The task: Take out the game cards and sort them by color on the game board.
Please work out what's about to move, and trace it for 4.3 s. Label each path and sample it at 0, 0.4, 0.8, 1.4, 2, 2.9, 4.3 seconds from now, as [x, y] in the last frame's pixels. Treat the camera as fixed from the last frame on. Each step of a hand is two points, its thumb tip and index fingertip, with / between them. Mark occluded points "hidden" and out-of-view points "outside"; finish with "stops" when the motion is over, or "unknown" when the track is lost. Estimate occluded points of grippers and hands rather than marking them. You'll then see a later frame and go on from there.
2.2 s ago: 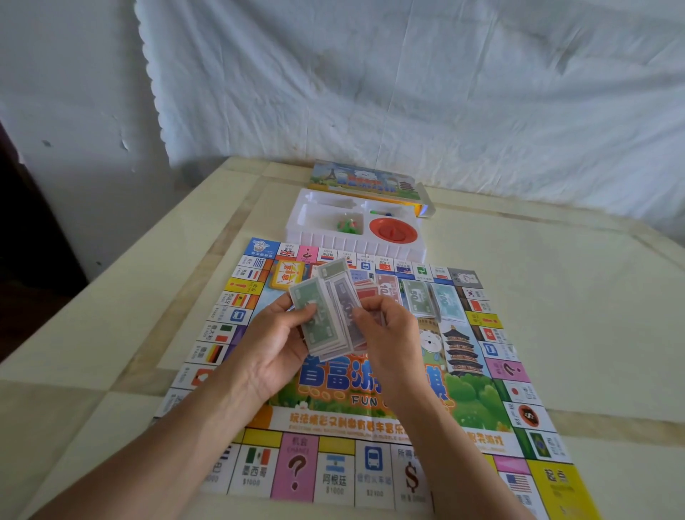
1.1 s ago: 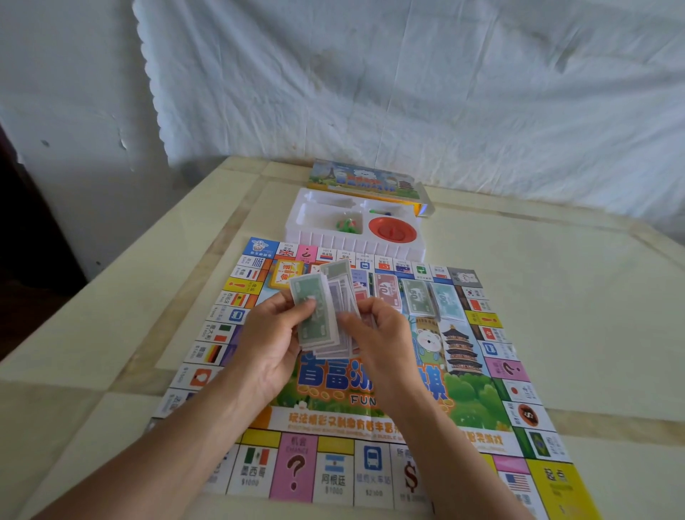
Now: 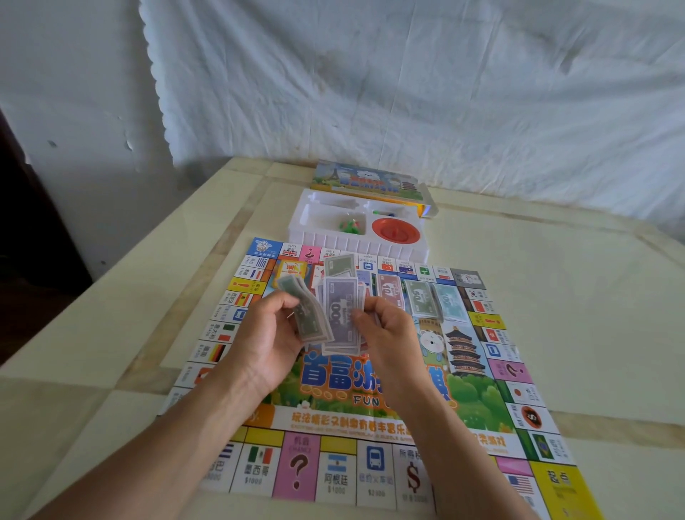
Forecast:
gray-green play banknote: [340, 267] [340, 267] [351, 269] [344, 268] [337, 275] [346, 277] [432, 275]
bundle of green play banknotes: [304, 308] [305, 308] [309, 307] [323, 311] [329, 318] [328, 322] [322, 323]
left hand: [302, 298]/[310, 286] [306, 304]/[316, 297] [310, 305]/[320, 290] [323, 305]/[340, 292] [332, 309]/[347, 290] [348, 311]/[369, 299] [342, 318]/[355, 306]
right hand: [354, 309]/[341, 311] [354, 309]/[341, 309] [360, 311]/[347, 311] [352, 308]/[342, 307] [352, 306]/[342, 321] [343, 306]/[345, 312] [440, 288]/[445, 284]

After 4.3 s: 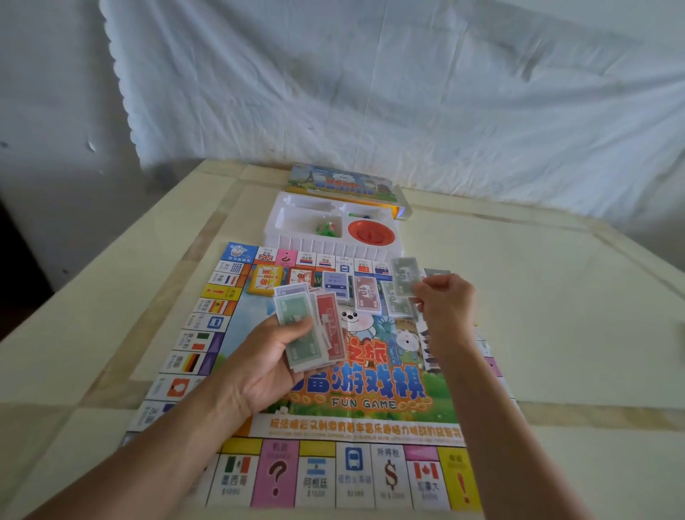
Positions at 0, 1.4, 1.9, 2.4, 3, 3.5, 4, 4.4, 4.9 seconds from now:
stack of mixed play money: [310, 327] [304, 304] [300, 321] [309, 325] [301, 324] [303, 323] [307, 322] stops
gray-green play banknote: [406, 277] [388, 298] stops
bundle of green play banknotes: [299, 327] [305, 306] hidden hidden hidden hidden hidden hidden hidden
left hand: [318, 322]/[331, 310] [319, 303]/[323, 291] [312, 316]/[324, 305] [313, 310]/[334, 311] [319, 318]/[332, 310] [319, 317]/[329, 308] [312, 308]/[323, 305] [313, 310]/[326, 310] [317, 311]/[328, 310]
right hand: [413, 288]/[418, 285] [318, 317]/[312, 310] [299, 327]/[312, 315] [333, 327]/[311, 314] [317, 322]/[311, 313] [317, 328]/[313, 317] [331, 321]/[325, 309] [331, 320]/[317, 317] [344, 316]/[340, 297]

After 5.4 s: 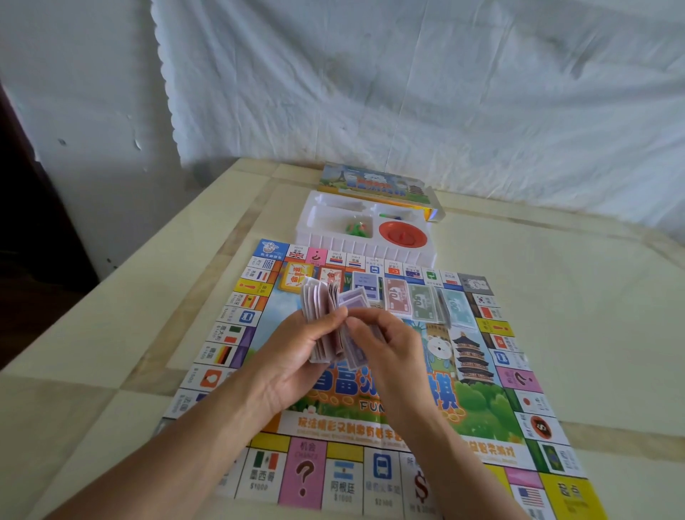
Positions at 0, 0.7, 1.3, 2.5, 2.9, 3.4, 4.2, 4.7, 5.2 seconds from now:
stack of mixed play money: [334, 322] [337, 323] [333, 323] [337, 325] [338, 311] [347, 319] [338, 328] [320, 310] [310, 309]
bundle of green play banknotes: hidden hidden hidden hidden hidden [348, 308] [358, 322] [361, 318] [361, 317]
left hand: [350, 310]/[363, 312] [341, 308]/[360, 305] [350, 308]/[361, 311] [351, 316]/[363, 315] [346, 302]/[363, 306] [344, 304]/[359, 302] [356, 315]/[381, 317] [352, 323]/[351, 317] [350, 322]/[346, 303]
right hand: [349, 320]/[339, 314] [360, 324]/[348, 317] [349, 328]/[346, 318] [362, 326]/[341, 307] [323, 332]/[320, 326] [359, 325]/[343, 318] [359, 323]/[364, 315] [365, 323]/[363, 328] [363, 322]/[354, 320]

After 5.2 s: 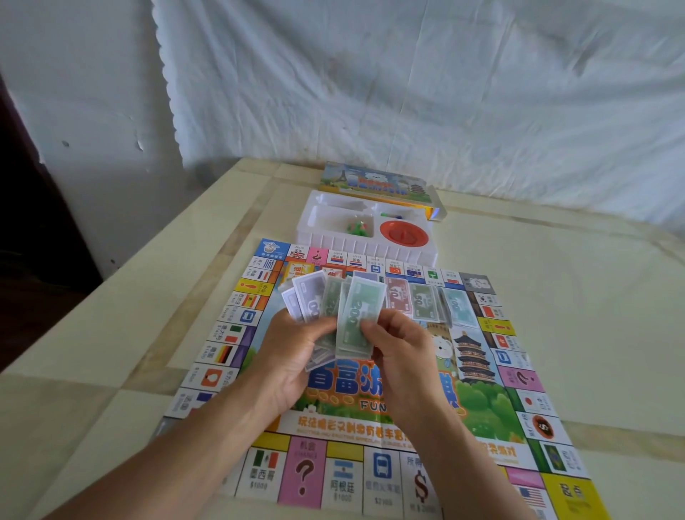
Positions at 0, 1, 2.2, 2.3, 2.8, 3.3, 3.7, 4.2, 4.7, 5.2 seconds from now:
stack of mixed play money: [310, 309] [319, 314] [316, 317] [318, 316] [307, 297] [316, 299] [315, 292] [319, 301] stops
bundle of green play banknotes: [361, 316] [363, 337] [358, 349] [357, 348] [367, 338] [355, 337] [350, 330] [347, 348] [360, 350] [355, 350]
left hand: [350, 322]/[346, 303] [344, 319]/[352, 308] [328, 311]/[342, 308] [329, 313]/[343, 308] [320, 307]/[331, 298] [345, 316]/[346, 313] [348, 314]/[344, 308] [328, 331]/[337, 323] [330, 328]/[338, 320] [330, 329]/[341, 326]
right hand: [363, 321]/[354, 319] [365, 323]/[357, 323] [362, 346]/[357, 344] [364, 347]/[358, 342] [366, 337]/[364, 329] [367, 327]/[363, 324] [370, 321]/[363, 326] [358, 331]/[363, 330] [378, 349]/[373, 346] [380, 344]/[370, 347]

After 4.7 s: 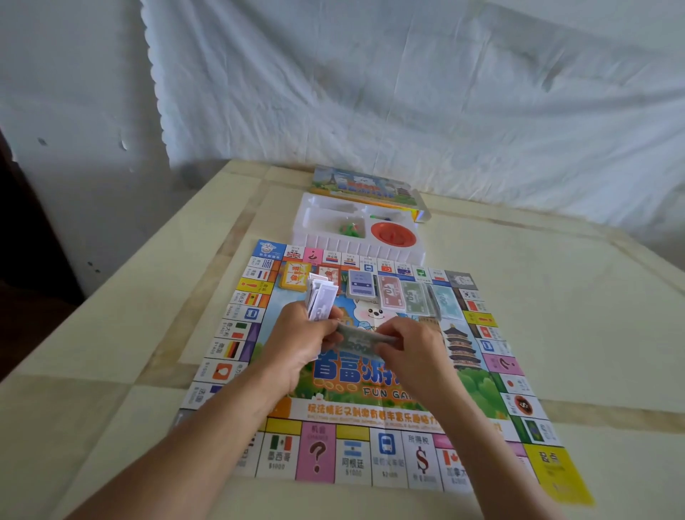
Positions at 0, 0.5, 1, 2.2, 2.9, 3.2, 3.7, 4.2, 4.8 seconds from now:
stack of mixed play money: [321, 299] [323, 301] [242, 260] [260, 280] [348, 321] [348, 314] [343, 311] [343, 313] [349, 314]
bundle of green play banknotes: [364, 341] [359, 340] [313, 308] [277, 327] [304, 299] stops
left hand: [332, 322]/[339, 315] [333, 323]/[343, 320] [270, 274]/[273, 263] [277, 290]/[284, 283] [359, 323]/[369, 319] [351, 317]/[361, 308] [350, 312]/[352, 301] [350, 313]/[355, 301] [352, 317]/[360, 305]
right hand: [377, 341]/[373, 338] [379, 336]/[369, 339] [331, 313]/[328, 315] [308, 300]/[312, 298] [362, 318]/[364, 306] [373, 316]/[368, 309] [375, 315]/[370, 308] [378, 308]/[367, 316] [380, 310]/[372, 315]

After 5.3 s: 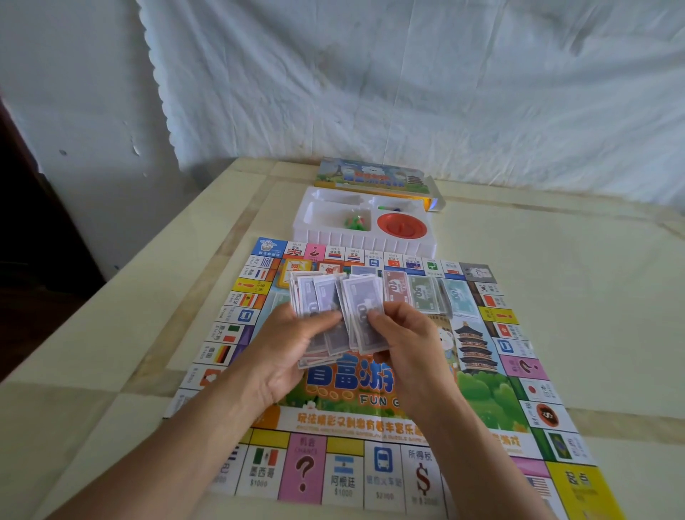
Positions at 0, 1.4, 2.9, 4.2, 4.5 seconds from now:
stack of mixed play money: [336, 316] [338, 321] [341, 312] [350, 310] [347, 308]
left hand: [342, 319]/[344, 305] [345, 311]/[352, 307] [338, 314]/[345, 301] [326, 295]/[342, 286] [329, 303]/[343, 293]
right hand: [370, 311]/[362, 317] [366, 313]/[357, 322] [383, 308]/[372, 310] [397, 300]/[390, 300] [395, 301]/[389, 301]

